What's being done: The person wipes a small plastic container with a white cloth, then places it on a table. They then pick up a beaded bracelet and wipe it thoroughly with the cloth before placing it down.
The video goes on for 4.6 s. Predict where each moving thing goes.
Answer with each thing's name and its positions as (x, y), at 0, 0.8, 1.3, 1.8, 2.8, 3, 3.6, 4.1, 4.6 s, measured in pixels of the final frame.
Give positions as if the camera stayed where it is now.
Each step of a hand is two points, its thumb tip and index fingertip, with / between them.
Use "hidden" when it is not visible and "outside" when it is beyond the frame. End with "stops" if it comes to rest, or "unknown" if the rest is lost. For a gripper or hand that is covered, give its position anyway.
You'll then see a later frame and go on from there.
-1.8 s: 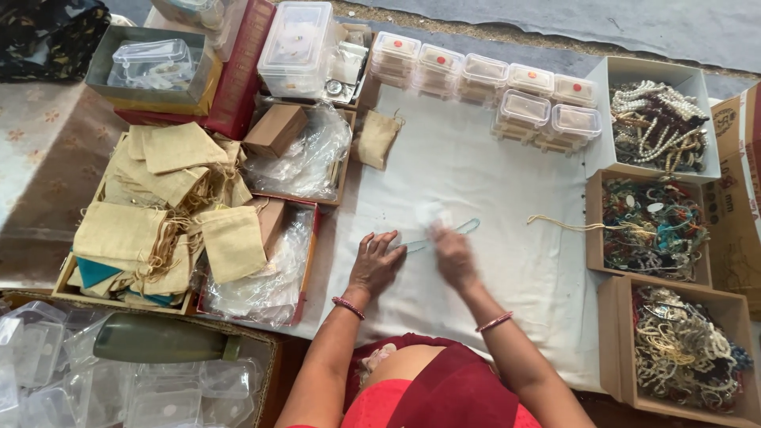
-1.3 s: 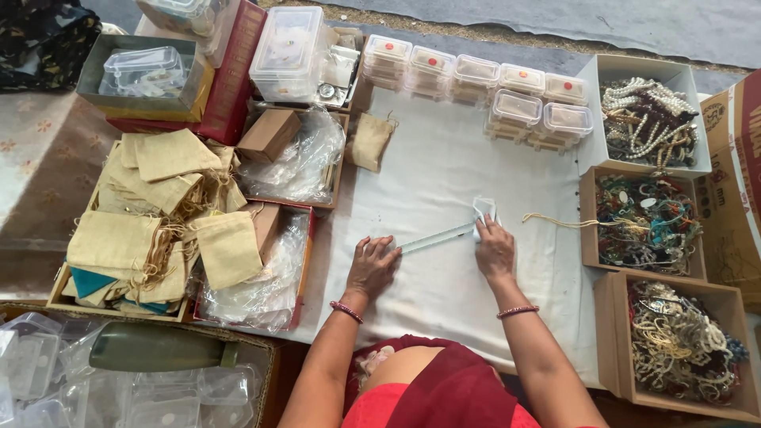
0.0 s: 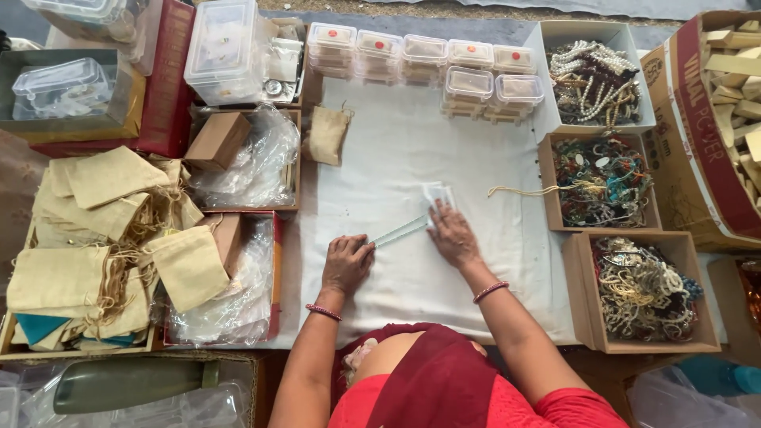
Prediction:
white cloth: (438, 196) (451, 192) (431, 215) (388, 241) (405, 214) (426, 204) (420, 207) (391, 216) (461, 192)
light blue beaded strand: (401, 232) (406, 229) (414, 237) (420, 239) (433, 221) (413, 228) (414, 228) (428, 221) (412, 226)
left hand: (372, 254)/(372, 246) (375, 255)/(373, 246) outside outside (406, 252)/(393, 224) (395, 263)/(383, 228) (394, 263)/(390, 234) (392, 260)/(380, 229) (393, 258)/(378, 226)
right hand: (427, 229)/(431, 206) (429, 225)/(439, 202) (419, 246)/(426, 227) (391, 271)/(394, 249) (406, 244)/(406, 222) (421, 238)/(421, 217) (416, 238)/(416, 218) (393, 245)/(394, 223) (436, 217)/(446, 199)

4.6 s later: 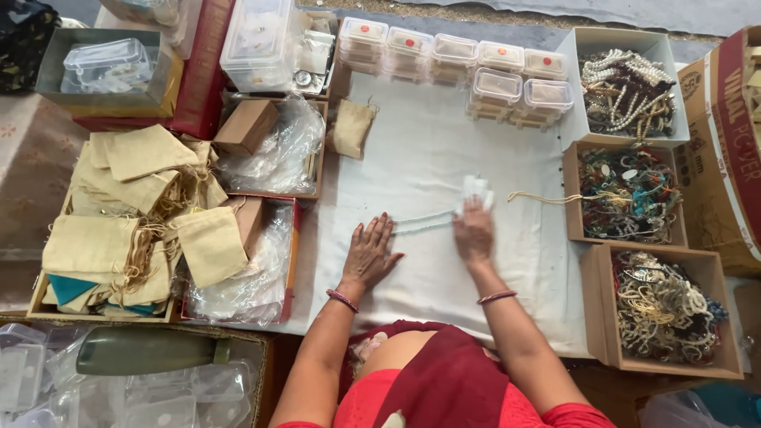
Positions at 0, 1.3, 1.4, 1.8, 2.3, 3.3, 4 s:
white cloth: (477, 193) (476, 202) (479, 196) (414, 213) (433, 192) (414, 206) (411, 206)
light blue beaded strand: (424, 222) (430, 223) (428, 222) (440, 221) (417, 222) (438, 217) (445, 222)
left hand: (403, 253)/(390, 220) (405, 258)/(399, 226) (405, 259)/(398, 228) (403, 257)/(393, 225) (404, 258)/(396, 223) (405, 262)/(401, 231) (404, 258)/(393, 224)
right hand: (449, 216)/(461, 199) (463, 227)/(464, 214) (462, 221)/(465, 208) (413, 245)/(412, 231) (420, 227)/(426, 207) (414, 241)/(412, 224) (403, 241)/(406, 219)

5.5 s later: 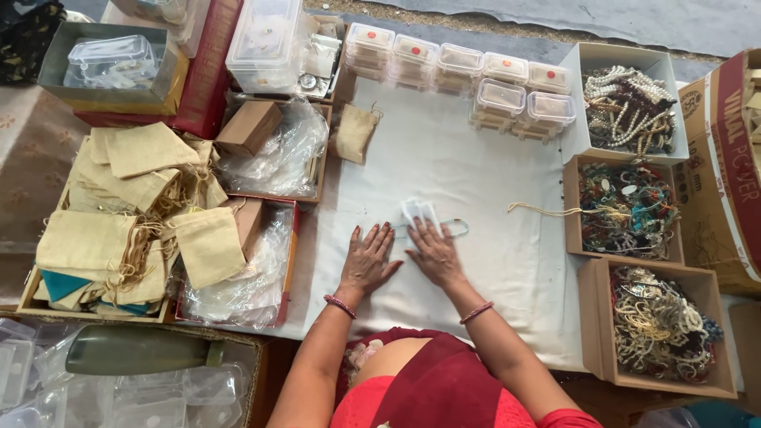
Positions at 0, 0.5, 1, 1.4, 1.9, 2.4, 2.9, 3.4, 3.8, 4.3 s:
white cloth: (420, 213) (432, 206) (484, 205) (427, 216) (437, 219) (473, 226) (471, 226) (469, 223) (463, 208) (457, 210)
light blue beaded strand: (447, 228) (417, 231) (425, 226) (409, 231) (414, 231) (420, 231) (422, 232) (419, 228) stops
left hand: (401, 262)/(391, 228) (401, 259)/(389, 229) (398, 258)/(383, 228) (397, 258)/(381, 224) (394, 255)/(381, 227) (385, 247)/(386, 237) (383, 249)/(385, 232) stops
right hand: (407, 250)/(410, 226) (420, 238)/(426, 218) (460, 227)/(468, 212) (417, 251)/(422, 227) (427, 253)/(434, 232) (455, 254)/(461, 236) (455, 259)/(460, 239) (453, 253)/(459, 234) (446, 241)/(452, 223) (441, 239)/(447, 221)

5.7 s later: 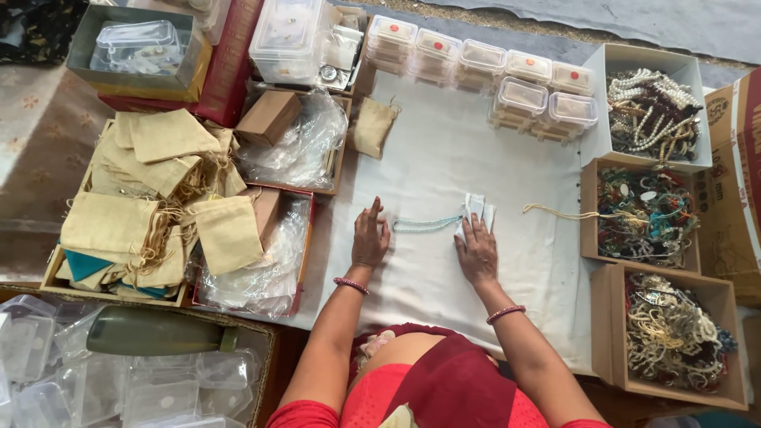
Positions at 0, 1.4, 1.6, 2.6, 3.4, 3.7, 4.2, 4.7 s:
white cloth: (477, 209) (448, 209) (450, 209) (420, 204) (447, 214) (461, 214) (460, 206) (424, 204)
light blue beaded strand: (428, 226) (423, 227) (425, 228) (453, 218) (423, 234) (431, 233) (426, 233) (449, 227)
left hand: (383, 226)/(377, 198) (375, 233)/(381, 200) (384, 232)/(398, 209) (407, 242)/(407, 227) (410, 240)/(413, 224) (410, 242)/(413, 228) (398, 241)/(408, 229) (401, 237)/(402, 224)
right hand: (456, 236)/(465, 218) (431, 240)/(437, 220) (431, 240)/(437, 221) (407, 238)/(415, 213) (433, 250)/(436, 229) (447, 249)/(451, 230) (441, 237)/(448, 222) (419, 235)/(423, 217)

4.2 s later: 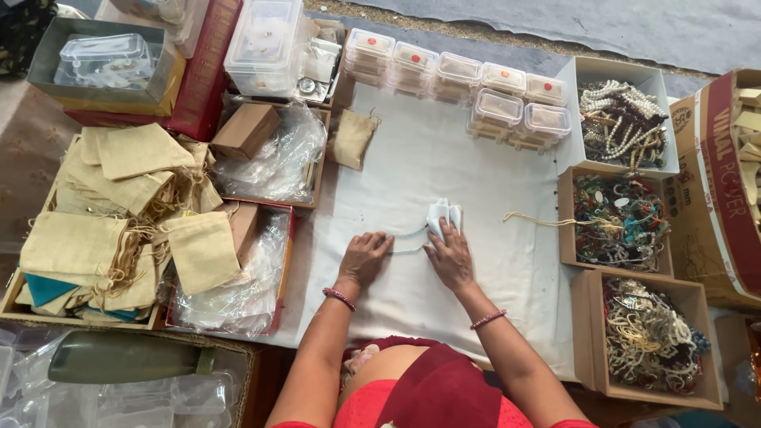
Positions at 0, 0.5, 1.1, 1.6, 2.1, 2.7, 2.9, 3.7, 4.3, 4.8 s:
white cloth: (444, 215) (408, 213) (464, 204) (437, 229) (423, 224) (436, 208) (431, 214) (438, 232) (417, 213) (432, 203)
light blue beaded strand: (410, 243) (434, 237) (416, 230) (407, 232) (446, 225) (418, 231) (412, 233) (414, 231) (419, 231) (412, 232)
left hand: (383, 251)/(393, 239) (386, 247)/(387, 234) (388, 243)/(383, 231) (383, 240)/(375, 228) (399, 258)/(400, 234) (400, 262)/(403, 235) (401, 265)/(398, 231) (390, 244)/(383, 224) (388, 245)/(379, 226) (383, 245)/(383, 236)
right hand: (426, 246)/(432, 231) (403, 245)/(407, 227) (439, 232)/(448, 215) (434, 259)/(431, 243) (413, 255)/(413, 236) (421, 237)/(428, 218) (410, 246)/(420, 219) (431, 261)/(433, 242) (400, 253)/(408, 222) (407, 242)/(420, 213)

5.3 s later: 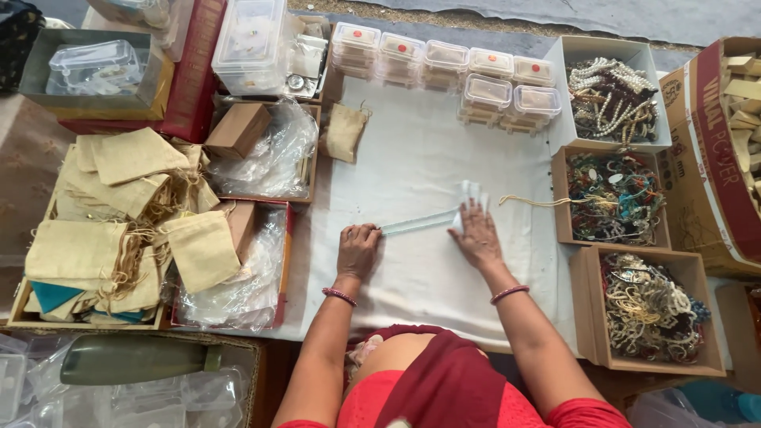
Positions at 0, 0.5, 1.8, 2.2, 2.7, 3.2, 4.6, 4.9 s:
white cloth: (472, 197) (407, 205) (516, 210) (504, 224) stops
light blue beaded strand: (419, 222) (430, 218) (422, 228) (413, 233) (412, 237) (399, 244) (405, 232) (406, 228)
left hand: (378, 237)/(378, 232) (379, 237)/(377, 230) (384, 238)/(377, 232) (401, 228)/(394, 227) (410, 224)/(412, 225) (395, 219)/(400, 226) (405, 232)/(408, 235) (403, 230)/(406, 218)
right hand: (443, 230)/(457, 200) (391, 251)/(395, 217) (474, 221)/(492, 203) (412, 235)/(408, 215) (411, 227)/(411, 221) (402, 245)/(402, 238) (407, 233)/(408, 228) (404, 236)/(413, 223)

